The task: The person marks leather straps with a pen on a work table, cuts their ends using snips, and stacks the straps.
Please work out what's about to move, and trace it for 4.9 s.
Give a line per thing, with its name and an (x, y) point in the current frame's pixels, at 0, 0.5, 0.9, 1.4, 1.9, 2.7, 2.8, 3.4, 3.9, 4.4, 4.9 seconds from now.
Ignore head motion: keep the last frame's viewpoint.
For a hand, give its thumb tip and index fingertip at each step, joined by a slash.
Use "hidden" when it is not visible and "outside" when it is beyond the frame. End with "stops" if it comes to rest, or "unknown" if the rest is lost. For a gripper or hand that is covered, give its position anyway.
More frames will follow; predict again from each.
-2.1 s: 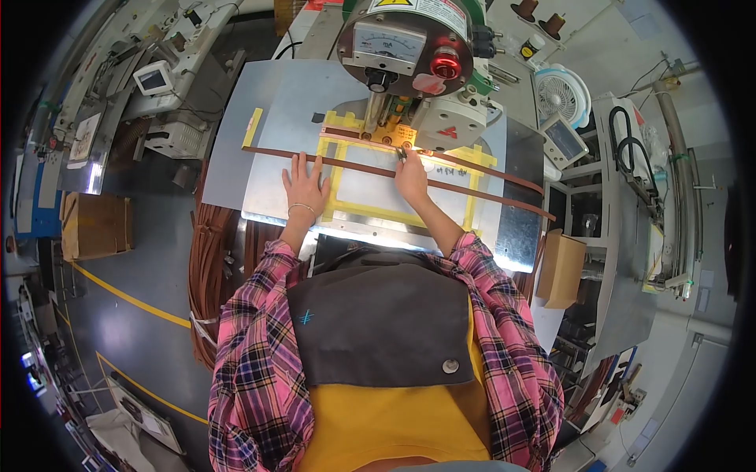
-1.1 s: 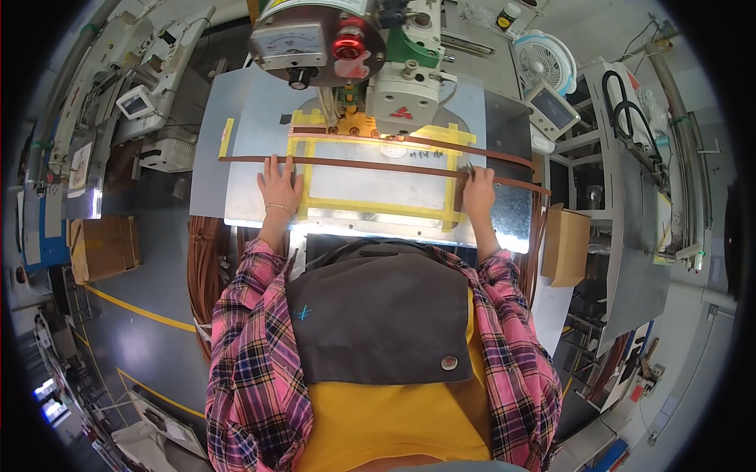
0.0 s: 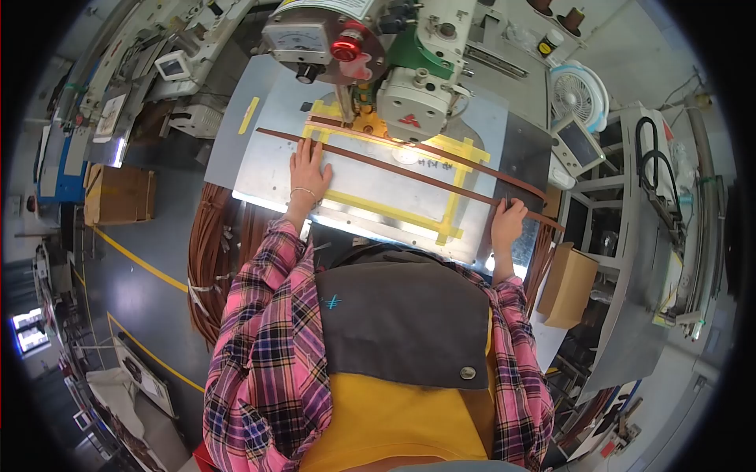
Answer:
small metal thread snips: (508, 202) (507, 202) (508, 203) (502, 203) (441, 170) (470, 178) (471, 172) (499, 190) (466, 188) (429, 186) (486, 193)
brown leather strap: (456, 158) (456, 158) (456, 158) (456, 158) (456, 158) (456, 158) (456, 158) (489, 192) (449, 211) (415, 224) (367, 244)
brown leather strap: (421, 178) (432, 180) (434, 183) (433, 185) (434, 185) (458, 191) (459, 192) (452, 193) (452, 193) (421, 192) (455, 181)
left hand: (328, 166)/(319, 143) (329, 165)/(323, 143) (329, 167)/(323, 145) (329, 167)/(324, 145) (335, 176)/(333, 155) (357, 182)/(357, 166) (359, 181)/(357, 166) (444, 209)/(441, 212) (431, 202)/(434, 209) (323, 206)/(336, 209) (354, 189)/(359, 168)
right hand: (504, 200)/(514, 202) (502, 201)/(512, 203) (503, 202)/(513, 202) (499, 201)/(507, 198) (439, 180)/(445, 170) (467, 186)/(474, 178) (470, 179)/(475, 174) (497, 199)/(501, 195) (438, 196)/(429, 192) (423, 194)/(426, 181) (481, 198)/(483, 191)

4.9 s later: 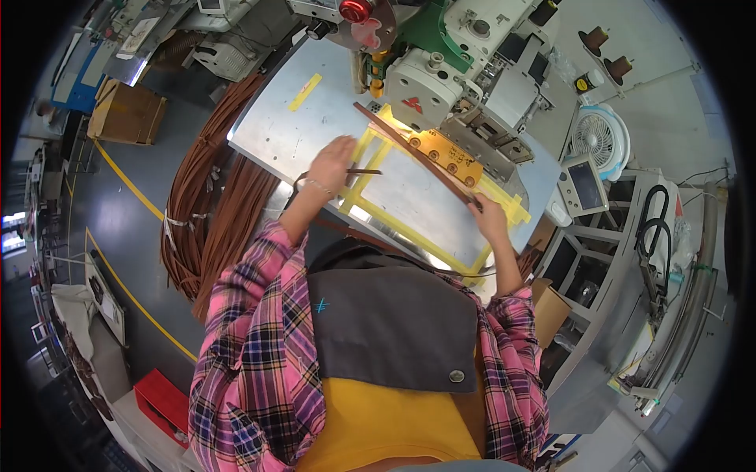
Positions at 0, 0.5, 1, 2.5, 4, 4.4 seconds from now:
small metal thread snips: (476, 203) (506, 211) hidden hidden (591, 370) (598, 375)
brown leather strap: (343, 218) (360, 224) (351, 213) (328, 208) (608, 422) (613, 425)
brown leather strap: (444, 178) (471, 187) (469, 190) (471, 193) (481, 168) (481, 168)
left hand: (343, 159)/(354, 140) (389, 156)/(394, 135) (388, 149)/(392, 131) (382, 151)/(389, 135) (487, 273)/(484, 268) (519, 305)/(524, 295)
right hand: (469, 206)/(474, 200) (500, 210)/(503, 203) (490, 204)/(486, 188) (489, 230)/(501, 210) (595, 357)/(597, 345) (598, 367)/(601, 358)

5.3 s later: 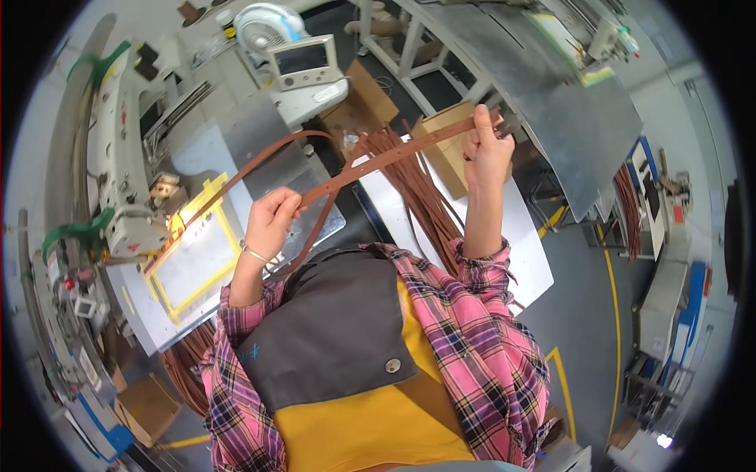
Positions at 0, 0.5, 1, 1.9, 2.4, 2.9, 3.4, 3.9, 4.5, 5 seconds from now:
small metal thread snips: (503, 127) (522, 144) (534, 167) hidden hidden hidden hidden hidden (236, 215) (202, 202)
brown leather strap: (343, 179) (378, 179) (405, 185) (409, 178) (448, 259) (468, 254) hidden hidden hidden hidden
left hand: (296, 197)/(301, 208) (324, 193)/(326, 209) (346, 195)/(347, 212) (410, 153)/(428, 169) (368, 110)/(374, 115) (406, 149)/(405, 153) (344, 205)/(348, 198) (233, 249)/(229, 240) (212, 268)/(195, 260) (207, 260)/(191, 248)
right hand: (482, 107)/(482, 123) (496, 129)/(497, 137) (504, 153)/(502, 147) (449, 190)/(427, 186) (465, 286)/(459, 289) (496, 320)/(497, 318) (453, 275)/(452, 272) (386, 173)/(382, 171) (230, 220)/(233, 217) (204, 206)/(205, 198)

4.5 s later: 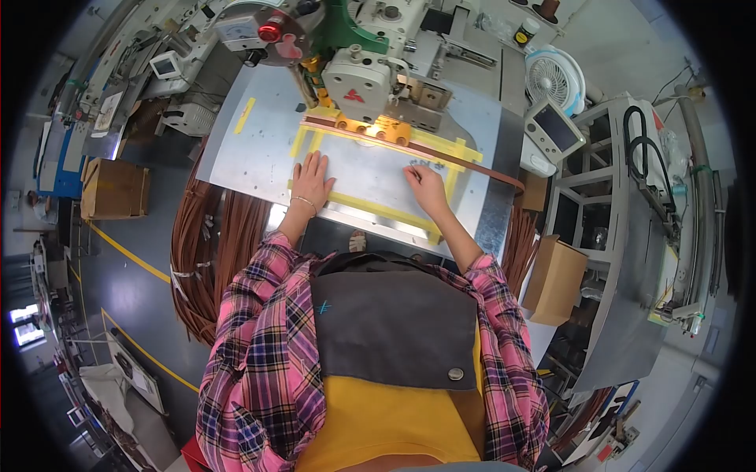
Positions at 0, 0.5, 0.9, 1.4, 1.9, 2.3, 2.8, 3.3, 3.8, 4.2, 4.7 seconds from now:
small metal thread snips: (416, 175) (384, 122) (400, 127) (390, 137) (396, 142) (427, 168) (427, 180) (429, 180) (428, 182) (430, 181) (434, 177)
left hand: (331, 180)/(324, 156) (334, 169)/(331, 143) (343, 165)/(341, 141) (369, 139)/(376, 125) (383, 139)/(387, 133) (387, 145)/(391, 137) (390, 146)/(394, 139) (390, 148)/(394, 141) (392, 146)/(394, 143) (368, 168)/(367, 165) (269, 261)/(259, 255)
right hand: (407, 173)/(408, 172) (383, 128)/(391, 123) (397, 131)/(403, 128) (385, 139)/(388, 138) (390, 145)/(392, 143) (425, 171)/(425, 160) (431, 185)/(432, 168) (431, 186)/(431, 171) (429, 185)/(427, 175) (430, 185)/(427, 175) (433, 179)/(432, 169)

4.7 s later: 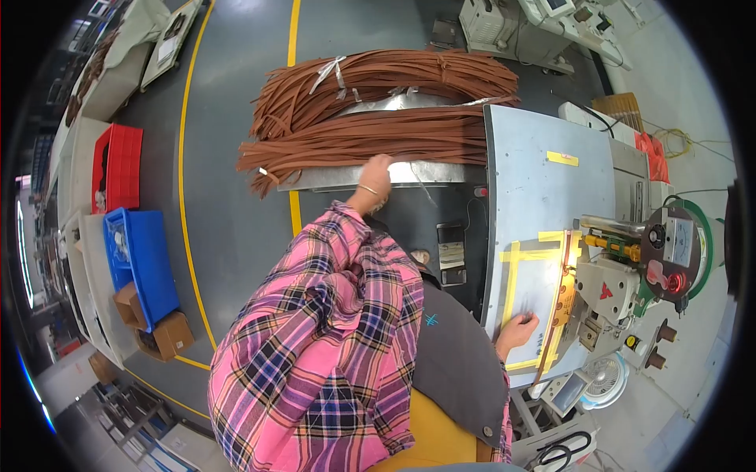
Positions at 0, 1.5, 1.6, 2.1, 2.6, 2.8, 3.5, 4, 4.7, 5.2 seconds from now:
small metal thread snips: (526, 317) hidden hidden hidden (395, 198) (378, 167) hidden hidden hidden hidden
bunch of brown leather straps: hidden hidden hidden hidden hidden hidden (418, 109) (382, 75) outside (497, 239)
left hand: (388, 173)/(390, 159) (357, 132)/(357, 120) (355, 131)/(356, 118) (351, 125)/(352, 118) (352, 124)/(349, 117) (352, 123)/(351, 116) (369, 123)/(364, 120) (320, 88)/(323, 85) outside (548, 144)/(597, 174)
right hand: (523, 317)/(532, 314) (436, 291)/(439, 290) (435, 290)/(439, 289) (429, 275)/(432, 274) (405, 201)/(404, 197) (381, 175)/(376, 163) (377, 146)/(375, 128) (377, 143)/(377, 129) (339, 95)/(380, 52) (478, 262)/(529, 283)

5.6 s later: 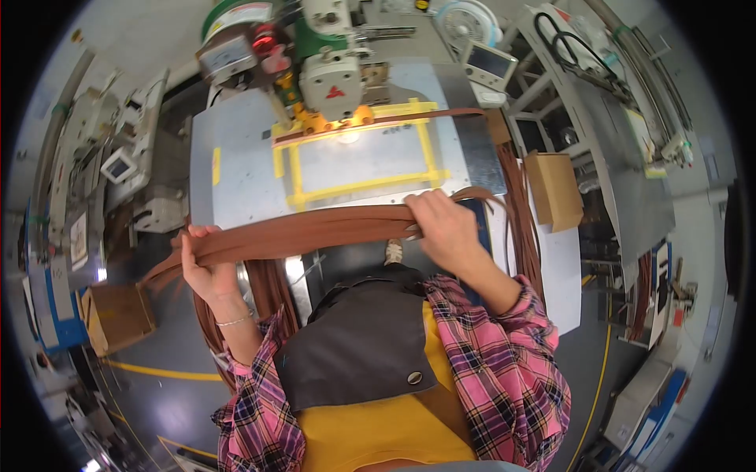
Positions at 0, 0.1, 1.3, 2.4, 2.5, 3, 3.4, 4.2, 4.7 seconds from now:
small metal thread snips: hidden hidden hidden (425, 152) (431, 151) (422, 170) (405, 166) (435, 140) hidden
bunch of brown leather straps: (325, 228) (354, 208) (377, 179) (375, 174) (376, 175) (368, 175) (374, 176) (354, 180) (371, 178)
brown leather strap: hidden hidden hidden hidden hidden hidden hidden (356, 156) (380, 151)
left hand: (183, 242)/(189, 235) (204, 224)/(209, 221) (204, 208)/(211, 212) (318, 186)/(310, 161) (316, 189)/(311, 164) (334, 181)/(335, 164) (353, 176)/(353, 167) (266, 174)/(259, 166) (347, 169)/(343, 166)
right hand: (425, 219)/(416, 201) (483, 195)/(478, 179) (455, 157)/(452, 153) (427, 156)/(428, 147) (431, 156)/(433, 147) (419, 174)/(419, 160) (406, 171)/(407, 166) (434, 144)/(432, 138) (402, 174)/(398, 170)

